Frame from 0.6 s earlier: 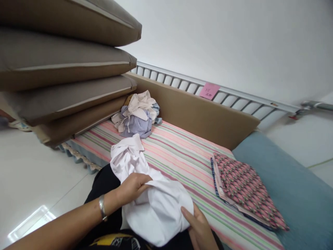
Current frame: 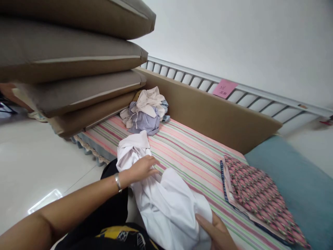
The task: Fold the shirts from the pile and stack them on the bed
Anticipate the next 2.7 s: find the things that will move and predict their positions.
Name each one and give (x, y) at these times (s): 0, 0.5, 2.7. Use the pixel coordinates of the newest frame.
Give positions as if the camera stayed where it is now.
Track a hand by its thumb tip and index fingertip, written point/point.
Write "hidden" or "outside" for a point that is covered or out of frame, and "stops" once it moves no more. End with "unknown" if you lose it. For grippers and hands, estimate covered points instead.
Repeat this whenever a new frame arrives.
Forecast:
white long-sleeved shirt: (164, 198) (177, 189) (164, 169)
left hand: (159, 173)/(161, 167) (139, 129)/(142, 130) (159, 139)/(157, 139)
right hand: (195, 210)/(189, 197) (241, 208)/(231, 197) (201, 205)/(194, 204)

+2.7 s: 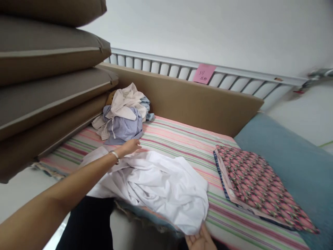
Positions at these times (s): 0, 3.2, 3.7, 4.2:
white long-sleeved shirt: (153, 184) (163, 176) (164, 193) (165, 183)
left hand: (142, 146)/(140, 146) (118, 168)/(120, 171) (104, 191)/(103, 196) (113, 177)/(115, 173)

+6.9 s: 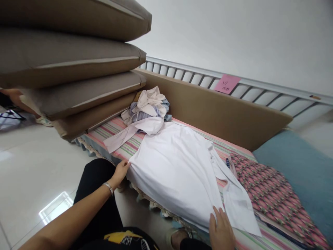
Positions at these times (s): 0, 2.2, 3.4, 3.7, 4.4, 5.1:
white long-sleeved shirt: (176, 170) (179, 155) (172, 151) (172, 151) (175, 155) (176, 162)
left hand: (130, 163)/(129, 166) (167, 133)/(168, 131) (165, 120)/(164, 121) (167, 120)/(167, 121) (166, 136)/(167, 132) (154, 155)/(155, 149)
right hand: (211, 216)/(214, 207) (208, 147)/(206, 143) (192, 135)/(194, 133) unknown

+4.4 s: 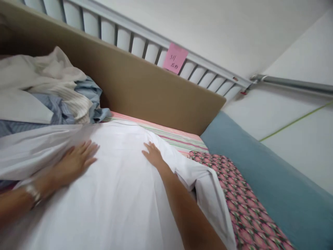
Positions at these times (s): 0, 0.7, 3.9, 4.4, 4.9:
white long-sleeved shirt: (117, 194) outside outside outside outside
left hand: (92, 160)/(97, 148) outside/(44, 229) outside outside outside
right hand: (143, 152)/(145, 144) (243, 206)/(233, 199) unknown

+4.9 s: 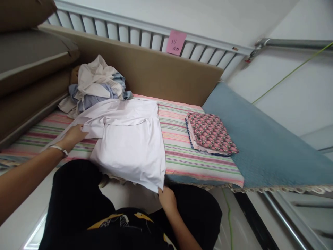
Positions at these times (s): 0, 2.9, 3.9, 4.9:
white long-sleeved shirt: (130, 142) (138, 134) (135, 139) (139, 139)
left hand: (90, 132)/(84, 127) (160, 113)/(158, 106) unknown
right hand: (160, 186)/(159, 191) (150, 142)/(149, 136) (154, 139)/(151, 136) (156, 141)/(152, 137)

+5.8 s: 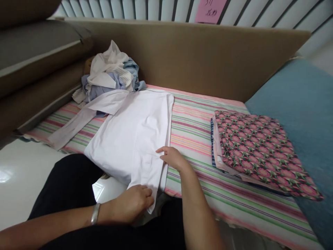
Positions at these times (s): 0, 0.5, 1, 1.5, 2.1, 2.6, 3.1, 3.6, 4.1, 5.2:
white long-sleeved shirt: (135, 139) (134, 140) (132, 135) (136, 127) (137, 129) (136, 129) (136, 130) (135, 128) (137, 125) (134, 131)
right hand: (163, 158)/(155, 152) (165, 159)/(158, 153) (169, 144)/(167, 143) (167, 96)/(168, 101) (167, 94)/(169, 95) (167, 96)/(168, 95) (162, 103)/(168, 99) (161, 101)/(166, 97) (163, 104)/(167, 100) (158, 105)/(165, 101)

